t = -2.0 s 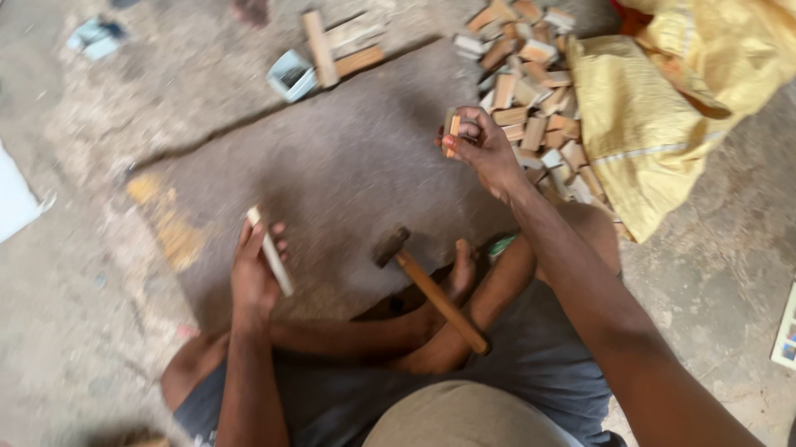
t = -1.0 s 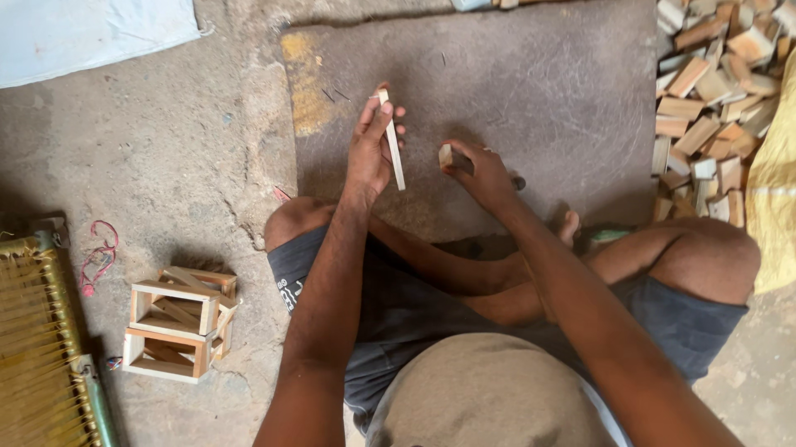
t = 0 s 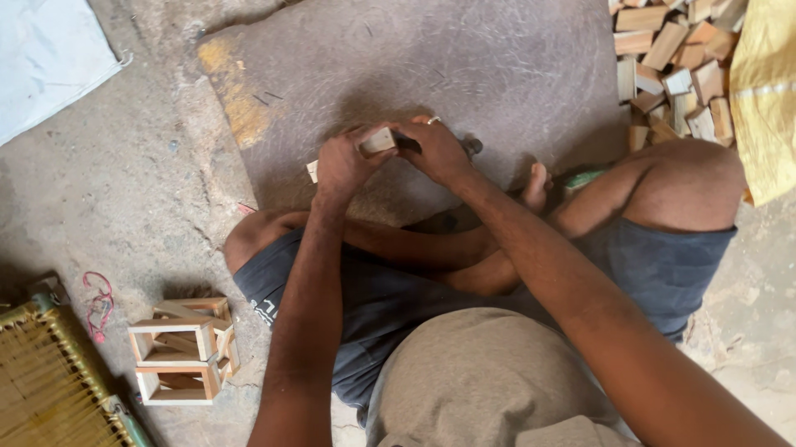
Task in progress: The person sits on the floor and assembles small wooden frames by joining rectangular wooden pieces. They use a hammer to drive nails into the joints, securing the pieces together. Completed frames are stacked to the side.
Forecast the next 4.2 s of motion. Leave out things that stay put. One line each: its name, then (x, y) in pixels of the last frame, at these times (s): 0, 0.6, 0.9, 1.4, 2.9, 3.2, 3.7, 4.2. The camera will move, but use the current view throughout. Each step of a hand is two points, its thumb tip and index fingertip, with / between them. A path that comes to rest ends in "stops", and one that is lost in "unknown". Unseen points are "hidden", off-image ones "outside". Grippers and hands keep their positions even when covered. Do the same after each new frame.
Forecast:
hammer with wooden handle: (495, 214) (471, 184) (463, 195) (489, 221) (483, 236) stops
long pale wooden slat: (361, 149) (362, 154) (359, 153) (373, 150) (311, 148) (312, 148) (339, 140) (363, 148)
short brown wooden block: (396, 144) (369, 131) (357, 125) (338, 116) (353, 171) (329, 208) hidden hidden
short orange wooden block: hidden hidden hidden hidden (442, 148) (394, 154) (395, 142) (397, 143)
left hand: (393, 154)/(384, 123) (393, 154)/(384, 127) (389, 155)/(376, 129) (340, 122)/(327, 132) (267, 107)/(274, 79) (268, 116)/(302, 93) (377, 141)/(362, 107) (395, 156)/(388, 124)
right hand: (394, 153)/(387, 124) (478, 218)/(489, 203) (462, 197)/(476, 177) (502, 223)/(508, 215) (454, 154)/(453, 154) (394, 169)/(388, 140) (397, 158)/(390, 129) (396, 154)/(389, 132)

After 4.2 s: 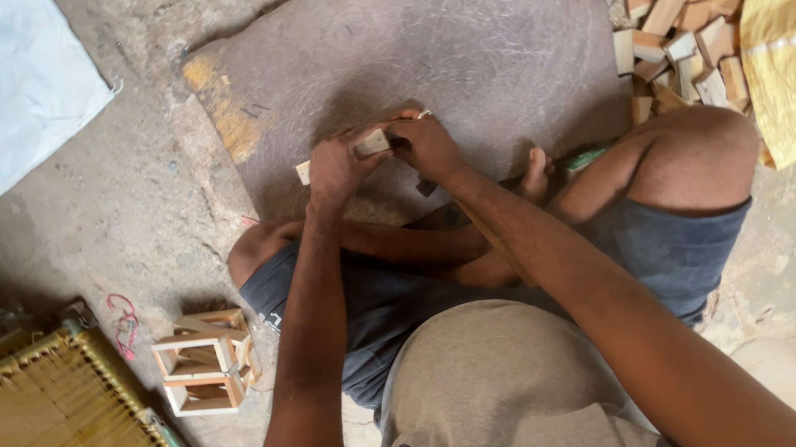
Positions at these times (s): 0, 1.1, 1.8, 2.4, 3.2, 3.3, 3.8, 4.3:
hammer with wooden handle: (483, 227) (511, 208) (465, 217) (465, 217) (465, 217) (465, 217) (468, 213) (466, 168)
long pale wooden slat: (356, 150) (350, 153) (368, 146) (367, 149) (332, 171) (358, 144) (361, 136) (361, 138)
short brown wooden block: hidden hidden (332, 166) (322, 172) (303, 183) (304, 181) (305, 172) (309, 176)
short orange wooden block: (391, 142) hidden (395, 122) (396, 129) (375, 130) (372, 130) (382, 121) (385, 128)
long tan wooden slat: hidden hidden outside outside (349, 161) (325, 144) (368, 124) (370, 127)
left hand: (389, 156)/(379, 124) (389, 156)/(371, 130) (343, 174)/(333, 156) (348, 162)/(335, 140) (380, 153)/(360, 124) (356, 136)/(337, 113) (386, 135)/(364, 109) (385, 134)/(368, 107)
right hand: (391, 153)/(382, 132) (463, 212)/(468, 205) (468, 71)/(477, 56) outside (491, 166)/(473, 165) (492, 171)/(480, 164) (454, 203)/(463, 181) (465, 188)/(477, 176)

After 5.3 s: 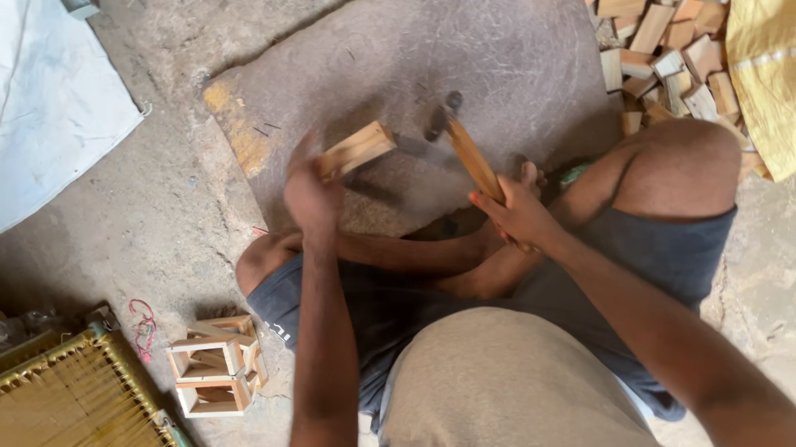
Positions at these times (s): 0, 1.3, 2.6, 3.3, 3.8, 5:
hammer with wooden handle: (475, 164) (448, 146) (491, 232) stops
long pale wooden slat: (356, 148) (374, 138) (206, 399) stops
long tan wooden slat: (361, 161) hidden (195, 429) stops
long light wooden slat: hidden hidden hidden outside (411, 68) (319, 151)
left hand: (348, 158)/(329, 138) (402, 141)/(367, 79) (251, 226)/(242, 232) (366, 159)/(360, 138) (360, 147)/(360, 135) (312, 119)/(326, 122)
right hand: (471, 198)/(488, 202) (465, 173)/(475, 165) (461, 213)/(445, 193) outside (432, 84)/(406, 86) (692, 21)/(704, 0)

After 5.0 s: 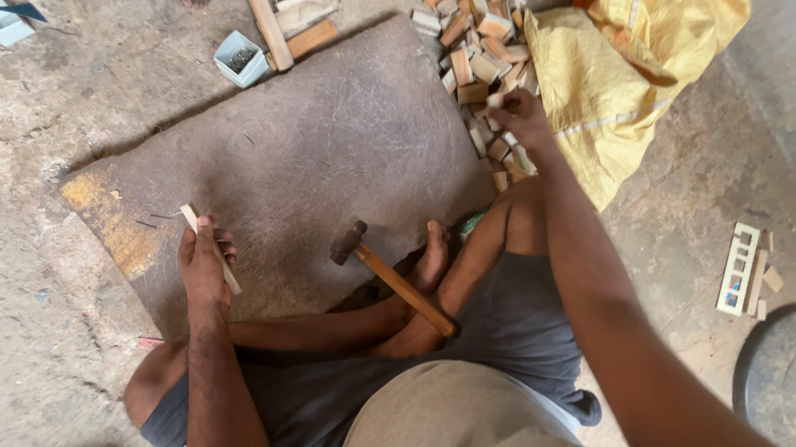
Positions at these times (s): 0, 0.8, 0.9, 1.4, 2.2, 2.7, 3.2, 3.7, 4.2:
hammer with wooden handle: (397, 282) (397, 282) (397, 282) (397, 282) (397, 282) (364, 260) (343, 254) (391, 285) (391, 285)
long light wooden slat: (211, 250) (207, 264) (210, 259) (240, 258) (251, 260) (257, 259) (251, 260) (266, 252) (266, 251)
short orange-brown wooden block: (498, 102) (289, 245) (289, 252) (279, 243) (284, 244) (259, 243) (236, 242) (215, 240) (205, 242)
left hand: (201, 220)/(216, 220) (165, 235)/(187, 211) (165, 235)/(187, 212) (275, 253)/(252, 228) (283, 257)/(266, 232) (285, 255)/(268, 233) (282, 252)/(261, 237) (226, 252)/(207, 251) (269, 253)/(253, 227)
right hand: (490, 115)/(492, 102) (296, 261)/(292, 238) (297, 263)/(291, 246) (287, 254)/(271, 230) (290, 263)/(277, 233) (388, 295)/(397, 281) (374, 279)/(380, 264) (479, 130)/(475, 110) (445, 126)/(436, 117)

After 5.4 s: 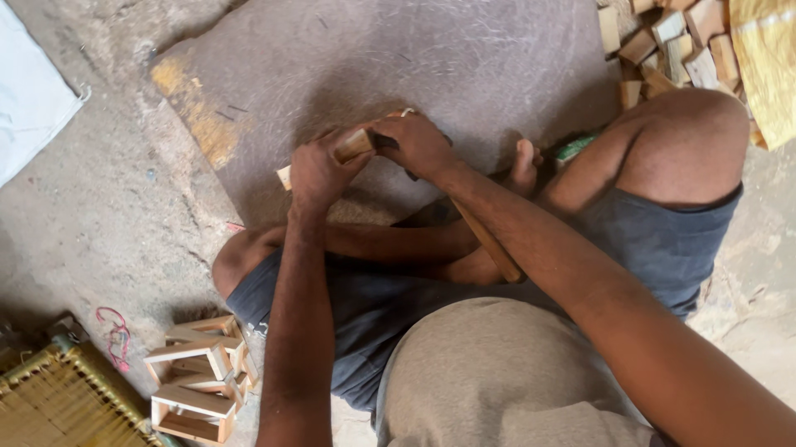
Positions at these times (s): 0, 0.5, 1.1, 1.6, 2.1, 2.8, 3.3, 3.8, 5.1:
hammer with wooden handle: (473, 223) (453, 180) (450, 152) (444, 202) (444, 202) (444, 202) (454, 209) (451, 201) (453, 149)
long light wooden slat: (341, 153) (340, 151) (335, 143) (352, 140) (343, 135) (332, 155) (351, 136) (351, 135) (327, 133)
short tan wooden block: (374, 142) hidden hidden (386, 121) (375, 116) (370, 125) (372, 122) (374, 120) (362, 123)
long pinkish-tan wooden slat: outside outside outside outside outside (384, 184) (344, 135) (347, 130) (339, 149)
left hand: (370, 154)/(360, 123) (370, 152)/(361, 122) (374, 149)/(361, 119) (337, 176)/(326, 151) (341, 168)/(325, 133) (380, 145)/(384, 121) (381, 136)/(360, 105) (375, 133)/(358, 106) (329, 145)/(294, 110)
right hand: (374, 152)/(364, 125) (449, 202)/(461, 195) (464, 183)/(474, 171) outside outside (424, 228)/(416, 185) (451, 195)/(454, 167) (436, 203)/(448, 196) (450, 177)/(465, 176)

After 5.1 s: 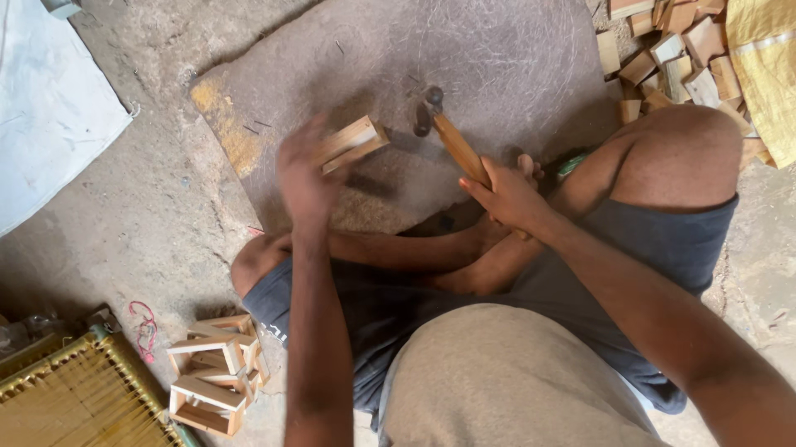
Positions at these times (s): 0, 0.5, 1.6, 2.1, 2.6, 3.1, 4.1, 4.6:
hammer with wooden handle: (465, 156) (451, 157) (447, 131) (506, 201) (520, 188) (465, 212) (457, 203) (457, 203)
long light wooden slat: (346, 139) (361, 137) (358, 144) (151, 254) (193, 324) (147, 359) stops
short tan wooden block: (378, 130) hidden hidden (119, 244) (174, 315) (155, 318) hidden hidden
long pinkish-tan wooden slat: (356, 154) hidden hidden (143, 298) (184, 354) (140, 389) stops
long honey-colored wooden slat: hidden hidden hidden hidden hidden hidden outside (342, 107)
left hand: (348, 150)/(318, 119) (384, 143)/(372, 120) (383, 142)/(369, 112) (172, 258)/(163, 266) (207, 328)/(185, 342) (301, 142)/(282, 129) (355, 127)/(357, 113) (347, 122)/(358, 96)
right hand: (462, 183)/(478, 183) (441, 180)/(448, 185) (456, 162)/(468, 150) (508, 203)/(526, 188) (525, 190)/(550, 163) (475, 177)/(483, 150) (429, 22)/(422, 34) (374, 167)/(370, 160)

